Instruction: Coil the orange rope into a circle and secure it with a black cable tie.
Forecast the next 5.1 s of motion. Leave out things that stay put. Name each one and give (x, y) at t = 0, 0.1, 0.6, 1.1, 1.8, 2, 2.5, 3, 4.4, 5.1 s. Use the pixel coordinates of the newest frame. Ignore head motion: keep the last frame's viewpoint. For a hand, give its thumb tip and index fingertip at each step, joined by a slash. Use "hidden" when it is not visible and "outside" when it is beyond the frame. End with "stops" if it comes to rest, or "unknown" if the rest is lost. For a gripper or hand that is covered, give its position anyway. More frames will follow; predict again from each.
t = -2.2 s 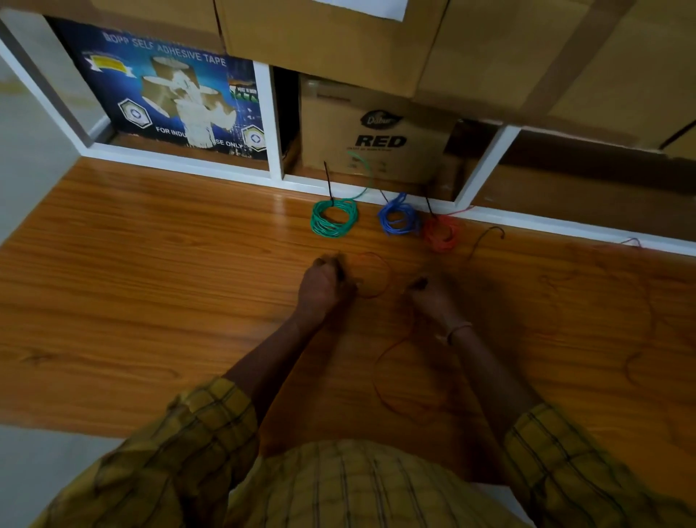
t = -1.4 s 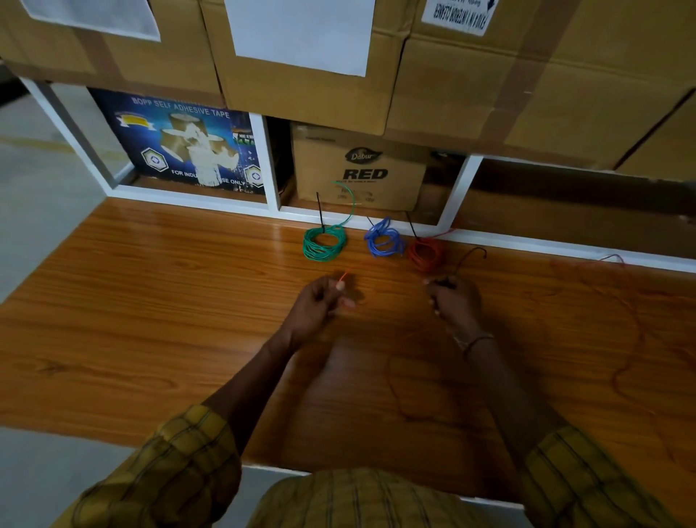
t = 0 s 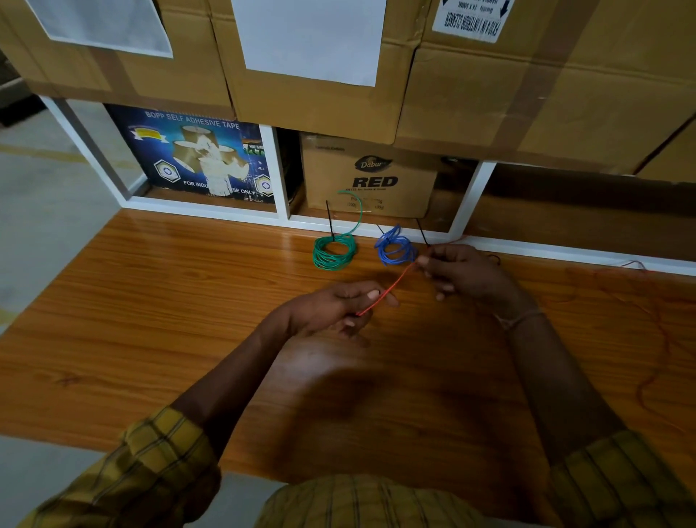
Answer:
orange rope: (383, 295) (382, 295) (365, 261) (377, 292) (379, 280) (365, 261) (375, 280) (404, 305) (419, 316) (423, 299)
left hand: (377, 296)/(395, 306) (378, 293)/(401, 301) (361, 242)/(374, 231) (378, 277)/(385, 269) (381, 265)/(413, 259) (366, 245)/(391, 237) (379, 263)/(382, 259) (402, 297)/(418, 297) (421, 301)/(428, 301) (430, 281)/(450, 262)
right hand: (421, 262)/(412, 269) (416, 257)/(412, 262) (374, 341)/(371, 346) (422, 307)/(424, 315) (399, 310)/(401, 329) (395, 356)/(391, 351) (406, 370)/(397, 369) (447, 250)/(432, 266) (497, 270)/(475, 289) (437, 359)/(441, 380)

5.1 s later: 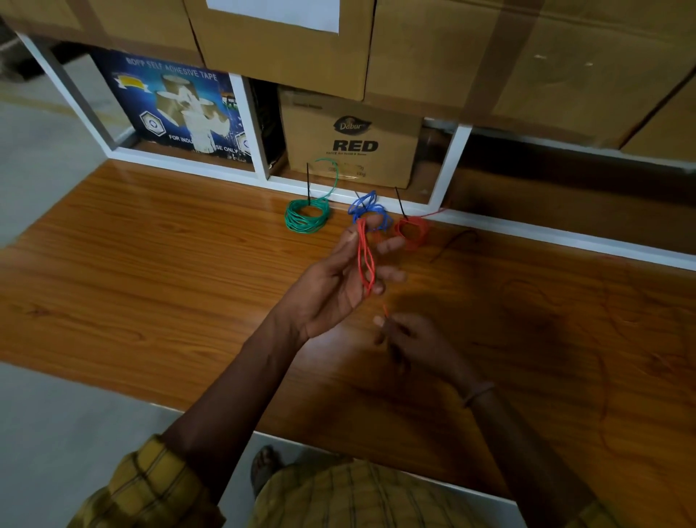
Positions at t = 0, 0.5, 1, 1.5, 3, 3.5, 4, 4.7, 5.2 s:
orange rope: (365, 258) (378, 271) (396, 310) (381, 260) (401, 252) (409, 258) (424, 287) (371, 234) (370, 257)
left hand: (364, 237)/(390, 220) (381, 259)/(386, 244) (405, 291)/(430, 287) (377, 237)/(404, 223) (401, 231)/(431, 218) (408, 244)/(416, 234) (434, 269)/(455, 268) (367, 215)/(383, 202) (371, 252)/(377, 247)
right hand: (380, 321)/(381, 342) (413, 335)/(406, 332) (428, 258)/(427, 258) (402, 359)/(394, 325) (422, 311)/(420, 324) (444, 327)/(435, 320) (472, 229)/(469, 231) (378, 323)/(372, 327) (436, 260)/(417, 269)

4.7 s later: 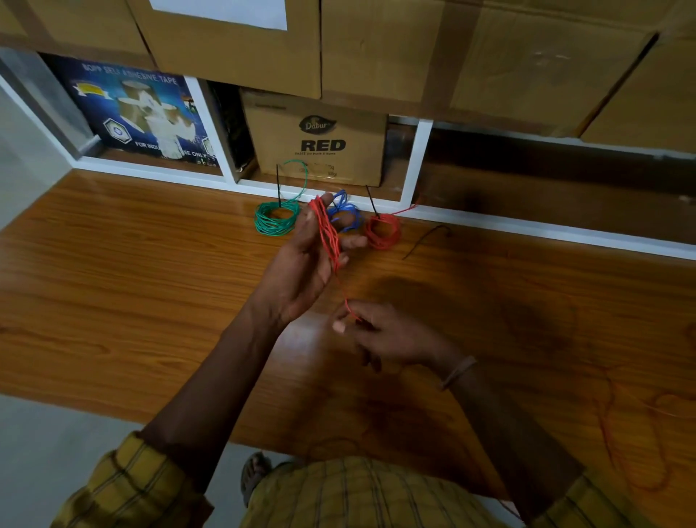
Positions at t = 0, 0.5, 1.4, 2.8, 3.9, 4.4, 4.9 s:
orange rope: (327, 233) (326, 257) (314, 238) (352, 287) (347, 276) (365, 286) (330, 233)
left hand: (321, 213)/(338, 200) (330, 252)/(338, 246) (306, 216)/(334, 201) (349, 270)/(380, 265) (351, 268)/(362, 263) (362, 270)/(395, 261) (324, 218)/(342, 205)
right hand: (339, 324)/(334, 328) (384, 256)/(369, 267) (344, 316)/(343, 321) (377, 236)/(379, 245) (386, 262)/(386, 273) (390, 259)/(383, 261) (356, 362)/(356, 349)

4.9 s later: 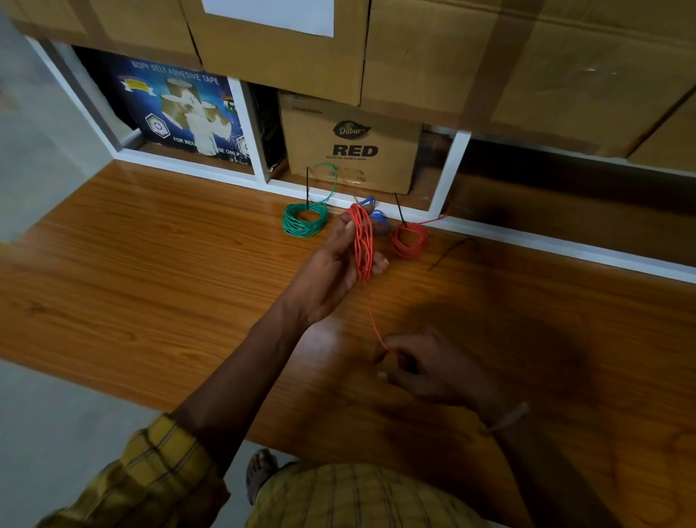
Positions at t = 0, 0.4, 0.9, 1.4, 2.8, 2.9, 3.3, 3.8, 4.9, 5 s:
orange rope: (362, 241) (386, 275) (388, 298) (369, 257) (396, 301) (392, 292) (359, 227) (352, 251) (350, 236) (342, 227)
left hand: (357, 226)/(375, 214) (388, 270)/(390, 272) (393, 284)/(421, 282) (361, 239)/(401, 229) (401, 290)/(423, 288) (395, 280)/(423, 277) (350, 205)/(379, 191) (363, 246)/(366, 250) (341, 214)/(370, 203) (330, 208)/(354, 195)
right hand: (379, 374)/(379, 360) (424, 305)/(430, 308) (425, 253)/(425, 251) (400, 290)/(392, 282) (430, 242)/(425, 253) (424, 252)/(422, 258) (381, 337)/(381, 336) (410, 322)/(409, 325) (381, 320)/(372, 320) (379, 319)/(368, 321)

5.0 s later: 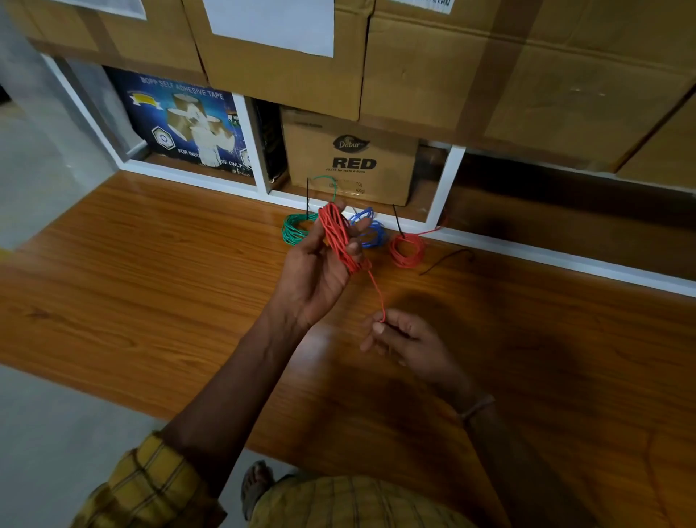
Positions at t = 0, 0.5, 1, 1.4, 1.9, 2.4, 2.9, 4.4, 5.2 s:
orange rope: (339, 236) (330, 227) (351, 233) (366, 282) (373, 304) (359, 274) (380, 325) (361, 272) (378, 289)
left hand: (328, 218)/(351, 206) (317, 216)/(329, 197) (363, 230)/(373, 229) (374, 286)/(378, 289) (370, 285)/(409, 283) (353, 257)/(366, 256) (386, 313)/(405, 309) (378, 276)/(379, 276) (374, 271)/(415, 269)
right hand: (376, 326)/(364, 328) (391, 297)/(388, 316) (380, 302)/(371, 330) (418, 287)/(416, 308) (406, 295)/(400, 305) (368, 368)/(355, 359) (429, 266)/(423, 276) (408, 325)/(410, 337) (401, 292)/(400, 314)

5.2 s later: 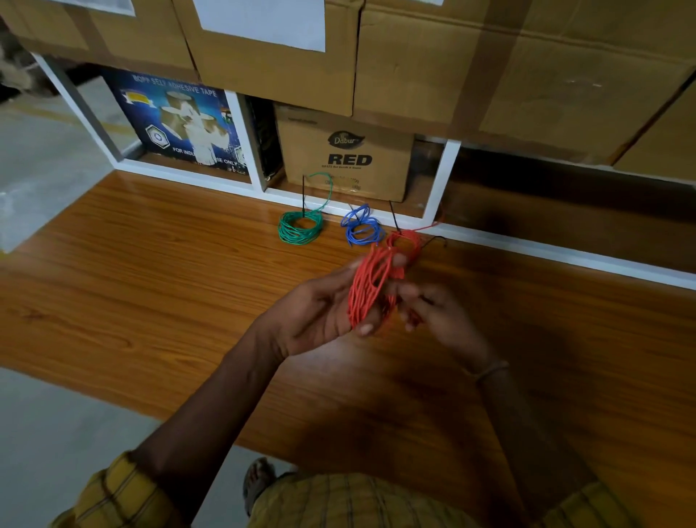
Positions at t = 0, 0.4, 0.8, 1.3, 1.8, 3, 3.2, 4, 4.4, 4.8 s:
orange rope: (372, 286) (354, 256) (333, 267) (370, 317) (344, 250) (364, 290) (352, 251) (357, 277) (360, 277) (367, 280)
left hand: (367, 268)/(408, 266) (343, 238)/(363, 231) (350, 266)/(353, 268) (370, 303)/(395, 298) (333, 230)/(357, 222) (359, 273)/(399, 271) (343, 229)/(378, 222) (359, 268)/(371, 278) (351, 244)/(351, 254) (365, 243)/(357, 251)
right hand: (396, 289)/(396, 311) (374, 348)/(365, 343) (393, 324)/(398, 333) (416, 254)/(414, 258) (357, 330)/(349, 337) (405, 276)/(396, 275) (368, 313)/(358, 312) (383, 275)/(383, 270) (389, 268)/(391, 263) (395, 262)/(394, 251)

